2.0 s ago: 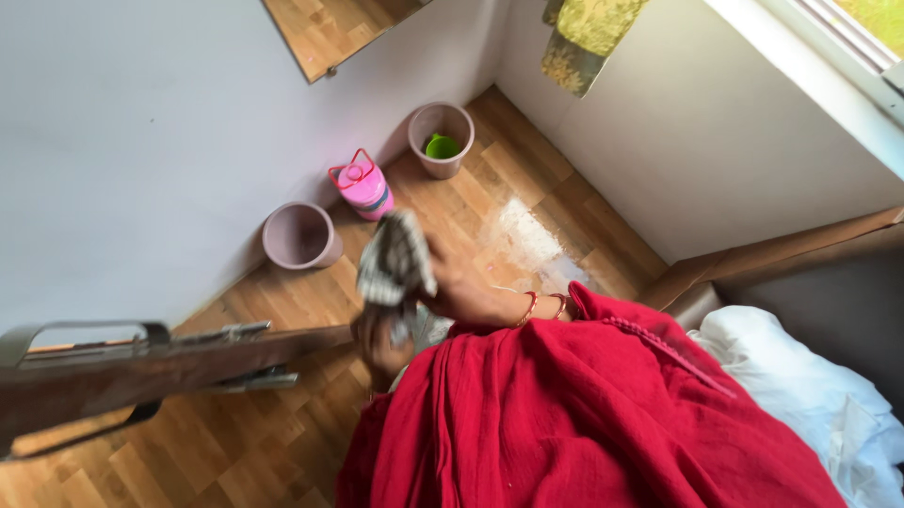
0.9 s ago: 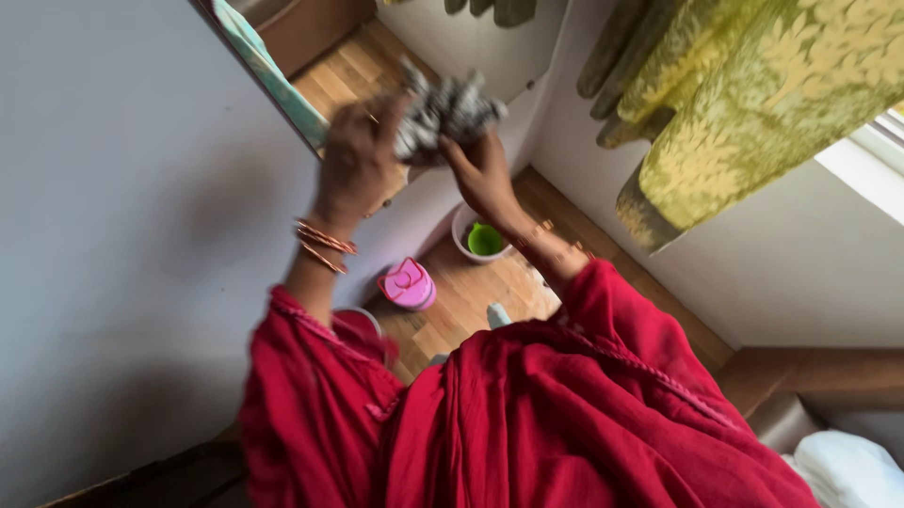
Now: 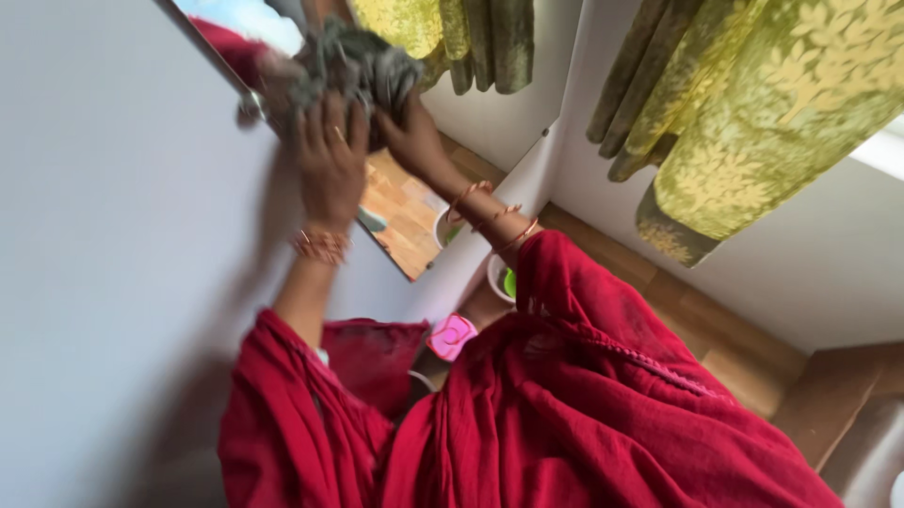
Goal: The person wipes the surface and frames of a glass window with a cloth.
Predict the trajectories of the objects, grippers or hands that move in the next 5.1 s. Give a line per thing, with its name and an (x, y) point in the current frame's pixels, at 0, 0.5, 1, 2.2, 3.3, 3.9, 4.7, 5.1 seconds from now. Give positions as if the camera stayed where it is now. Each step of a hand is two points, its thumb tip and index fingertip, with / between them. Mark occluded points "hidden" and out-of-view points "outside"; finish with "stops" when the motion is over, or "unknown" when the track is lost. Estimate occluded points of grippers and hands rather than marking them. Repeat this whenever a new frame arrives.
grey striped cloth: (362, 78) (428, 165) (407, 44) hidden hidden (464, 103) (413, 109) (432, 162)
left hand: (354, 134)/(352, 100) (422, 222)/(426, 189) (406, 128)/(403, 79) outside outside (473, 132)/(466, 111) (426, 170)/(415, 139) (430, 198)/(423, 177)
right hand: (377, 111)/(389, 83) (436, 185)/(443, 177) (433, 90)/(445, 64) outside unknown

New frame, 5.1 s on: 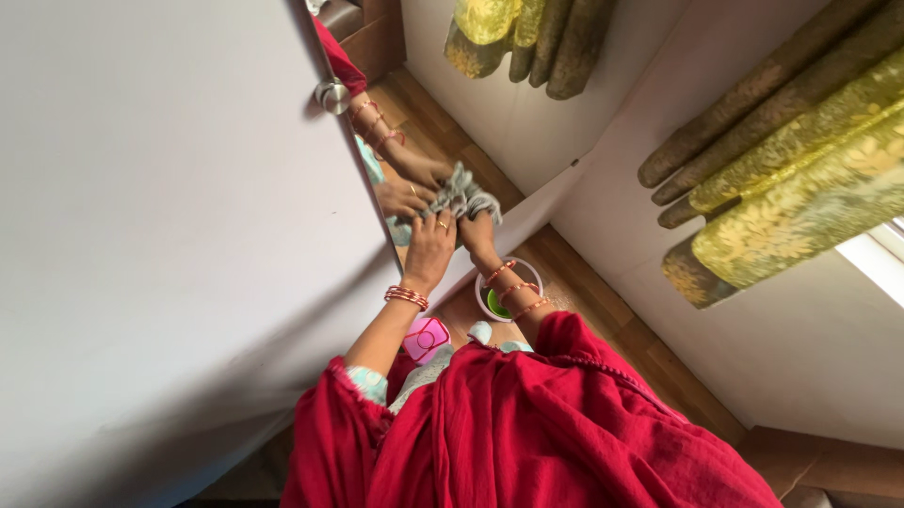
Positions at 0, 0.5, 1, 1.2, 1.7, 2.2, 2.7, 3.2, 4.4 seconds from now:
grey striped cloth: (465, 205) (454, 146) (464, 257) (486, 232) (511, 172) (474, 255) (528, 125) (483, 243) (459, 227)
left hand: (446, 234)/(449, 212) (418, 213)/(422, 187) (448, 281)/(451, 265) (463, 263)/(470, 243) (469, 229)/(480, 197) (459, 279)/(464, 262) (479, 196)/(494, 165) (456, 272)/(467, 252) (443, 255)/(443, 244)
right hand: (458, 209)/(463, 202) (450, 175)/(464, 153) (457, 258)/(457, 255) (489, 237)/(490, 233) (507, 190)/(517, 178) (472, 258)/(469, 261) (518, 162)/(528, 164) (480, 251)/(489, 241) (475, 208)/(472, 216)

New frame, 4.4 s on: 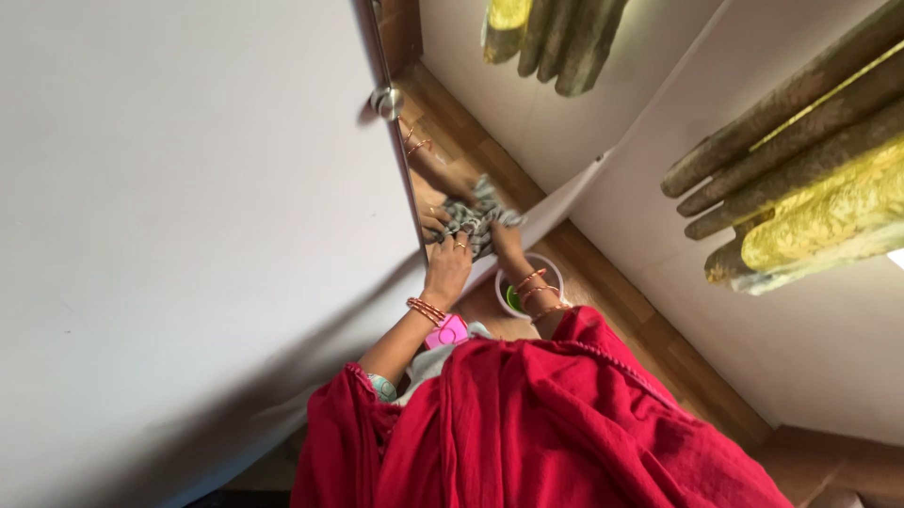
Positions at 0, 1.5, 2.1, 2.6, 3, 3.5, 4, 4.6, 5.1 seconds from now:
grey striped cloth: (477, 227) (572, 175) (541, 248) (503, 259) (474, 280) (403, 352) (304, 275) (274, 333) (211, 255)
left hand: (464, 255)/(463, 244) (547, 225)/(555, 194) (520, 294)/(522, 281) (470, 327)/(479, 300) (428, 346)/(434, 324) (377, 378)/(386, 361) (272, 352)/(272, 332) (233, 379)/(246, 357) (161, 319)/(175, 294)
right hand: (492, 207)/(489, 216) (575, 186)/(613, 156) (538, 256)/(559, 239) (504, 279)/(545, 249) (457, 304)/(490, 277) (404, 345)/(422, 327) (280, 323)/(313, 278) (256, 348)/(293, 312) (197, 284)/(231, 239)

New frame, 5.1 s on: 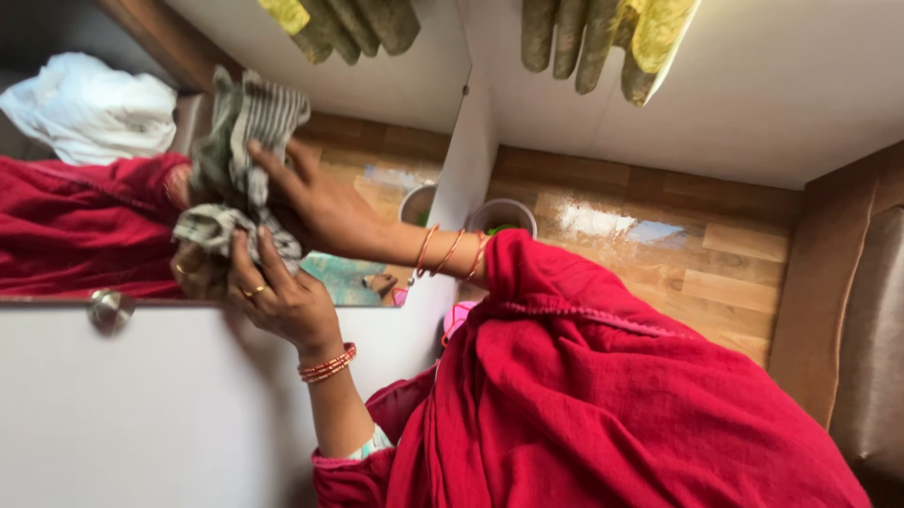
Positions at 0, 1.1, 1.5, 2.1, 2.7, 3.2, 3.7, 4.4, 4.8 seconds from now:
grey striped cloth: (260, 176) (264, 186) (360, 194) (272, 151) (393, 245) (536, 283) (863, 414) outside outside
left hand: (279, 258)/(264, 228) (321, 249)/(294, 223) (366, 244)/(360, 209) (334, 235)/(307, 205) (388, 304)/(386, 268) (501, 333)/(521, 300) (778, 417)/(846, 400) outside outside
right hand: (275, 211)/(255, 145) (283, 221)/(263, 152) (349, 205)/(359, 165) (285, 172)/(282, 105) (393, 252)/(403, 218) (527, 285)/(559, 257) (837, 425)/outside outside outside

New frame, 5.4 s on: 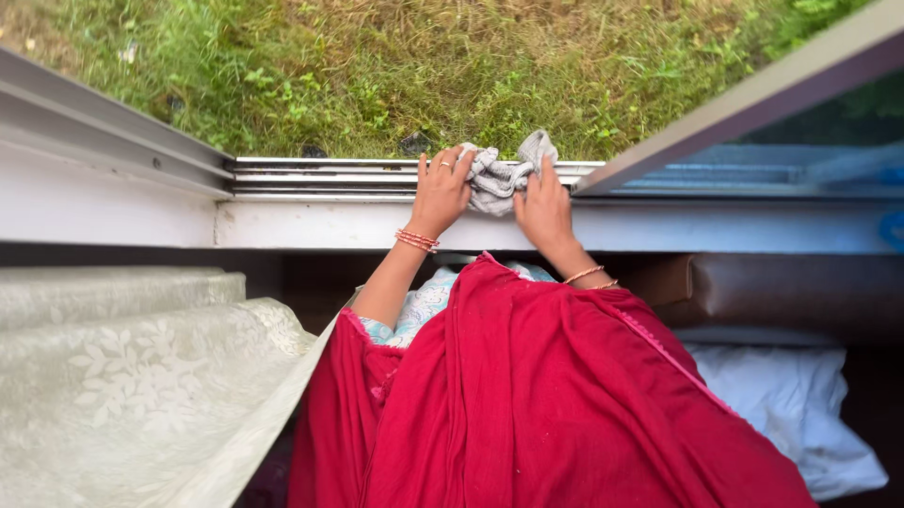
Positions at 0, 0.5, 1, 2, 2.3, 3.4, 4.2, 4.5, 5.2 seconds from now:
grey striped cloth: (500, 175) (439, 158) (332, 156) (332, 152) (388, 145) (395, 157) (311, 151) (315, 149) (404, 147)
left hand: (464, 185)/(471, 152) (404, 179)/(405, 146) (302, 175)/(297, 143) (318, 177)/(311, 146) (368, 170)/(366, 140) (353, 172)/(369, 144) (292, 171)/(284, 137) (295, 167)/(285, 134) (381, 160)/(379, 132)
right hand: (515, 195)/(534, 174) (449, 186)/(474, 150) (357, 179)/(361, 136) (356, 161)/(358, 135) (403, 158)/(409, 128) (417, 173)/(424, 139) (340, 165)/(341, 129) (345, 162)/(346, 128) (426, 161)/(429, 127)

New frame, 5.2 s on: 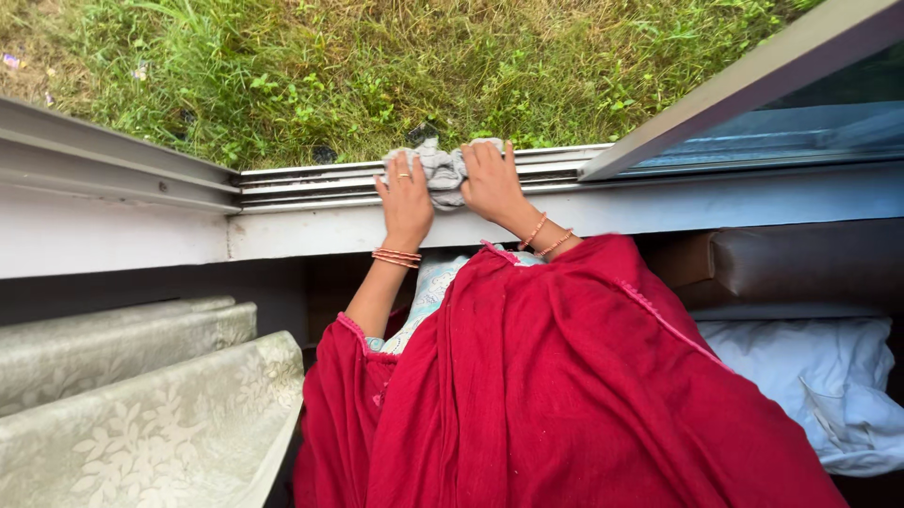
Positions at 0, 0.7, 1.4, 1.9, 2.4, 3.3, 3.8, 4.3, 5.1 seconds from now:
grey striped cloth: (442, 171) (484, 180) (334, 197) (366, 192) (465, 178) (467, 182) (346, 188) (338, 191) (493, 179)
left hand: (419, 187)/(414, 158) (449, 200)/(457, 169) (316, 215)/(308, 182) (344, 210)/(342, 180) (442, 196)/(445, 168) (443, 198)/(445, 171) (327, 211)/(321, 176) (319, 206)/(310, 174) (471, 192)/(474, 164)
right hand: (468, 183)/(467, 148) (510, 190)/(509, 156) (361, 203)/(355, 171) (392, 201)/(386, 167) (491, 186)/(489, 155) (489, 187)/(487, 162) (372, 194)/(364, 171) (364, 196)/(350, 166) (516, 178)/(506, 151)

